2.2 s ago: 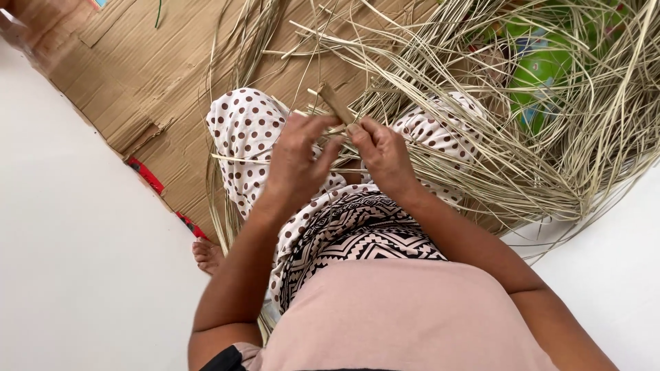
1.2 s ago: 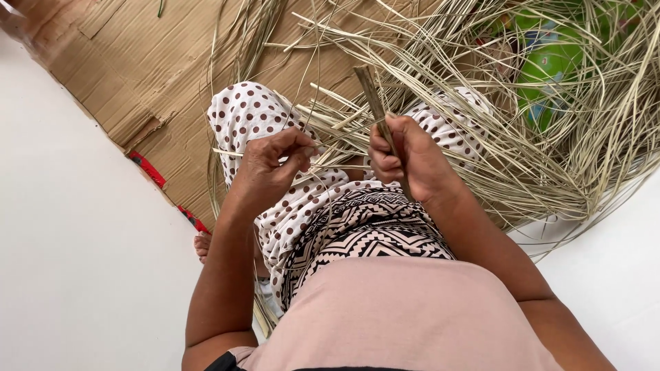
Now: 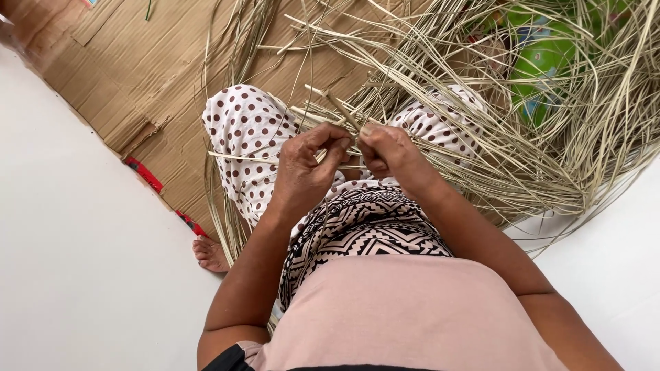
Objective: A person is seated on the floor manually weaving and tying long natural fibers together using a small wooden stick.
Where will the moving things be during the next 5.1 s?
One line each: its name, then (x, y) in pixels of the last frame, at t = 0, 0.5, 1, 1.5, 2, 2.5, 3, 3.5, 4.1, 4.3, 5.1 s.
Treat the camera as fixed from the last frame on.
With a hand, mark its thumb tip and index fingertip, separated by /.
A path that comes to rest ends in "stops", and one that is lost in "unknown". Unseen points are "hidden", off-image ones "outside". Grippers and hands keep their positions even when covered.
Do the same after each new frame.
small flat wooden stick: (349, 118) (352, 112) (358, 110) (378, 115) (358, 109) (354, 144) (331, 203) (433, 49) (568, 25) (431, 85) (382, 116)
long thin dried fiber strand: (353, 138) (359, 131) (346, 128) (335, 138) (338, 91) (319, 98) (316, 101) (390, 91) (339, 123) stops
left hand: (350, 144)/(354, 147) (356, 139)/(360, 135) (339, 148)/(342, 141) (322, 155)/(327, 155) (339, 107)/(341, 93) (312, 83)/(314, 77) (311, 54)/(312, 48) (381, 105)/(384, 104) (310, 142)/(312, 144) (320, 129)/(328, 130) (319, 146)/(328, 145)
right hand: (363, 133)/(373, 154) (362, 126)/(366, 148) (370, 124)/(378, 140) (380, 109)/(383, 132) (341, 127)/(336, 120) (337, 154)/(340, 165) (324, 201)/(338, 208) (403, 65)/(401, 79) (536, 25)/(526, 49) (450, 101)/(441, 114) (380, 100)/(385, 129)

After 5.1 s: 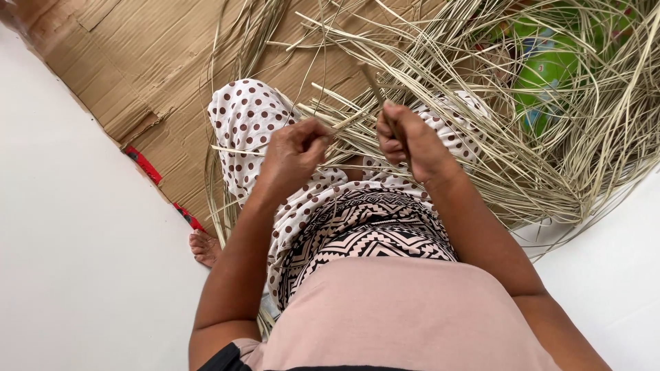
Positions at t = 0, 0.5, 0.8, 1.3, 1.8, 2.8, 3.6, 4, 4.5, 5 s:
small flat wooden stick: (388, 115) (360, 101) (387, 114) (350, 109) (359, 107) (348, 120) (387, 103) (615, 45) (405, 91) (469, 77)
long thin dried fiber strand: (346, 123) (362, 120) (353, 120) (354, 126) (353, 125) (343, 131) (351, 123) (318, 120) (342, 100) (307, 99)
left hand: (324, 143)/(333, 142) (358, 130)/(363, 121) (335, 139)/(342, 137) (349, 129)/(355, 132) (348, 139)/(347, 121) (338, 133)/(343, 134) (342, 138)/(349, 137) (254, 135)/(259, 137) (309, 112)/(314, 111) (243, 126)/(250, 125)
right hand: (386, 99)/(391, 129) (364, 116)/(370, 139) (389, 104)/(391, 135) (359, 123)/(370, 145) (365, 116)/(371, 144) (365, 134)/(348, 110) (362, 112)/(358, 117) (616, 24)/(600, 27) (382, 106)/(363, 93) (547, 21)/(537, 21)

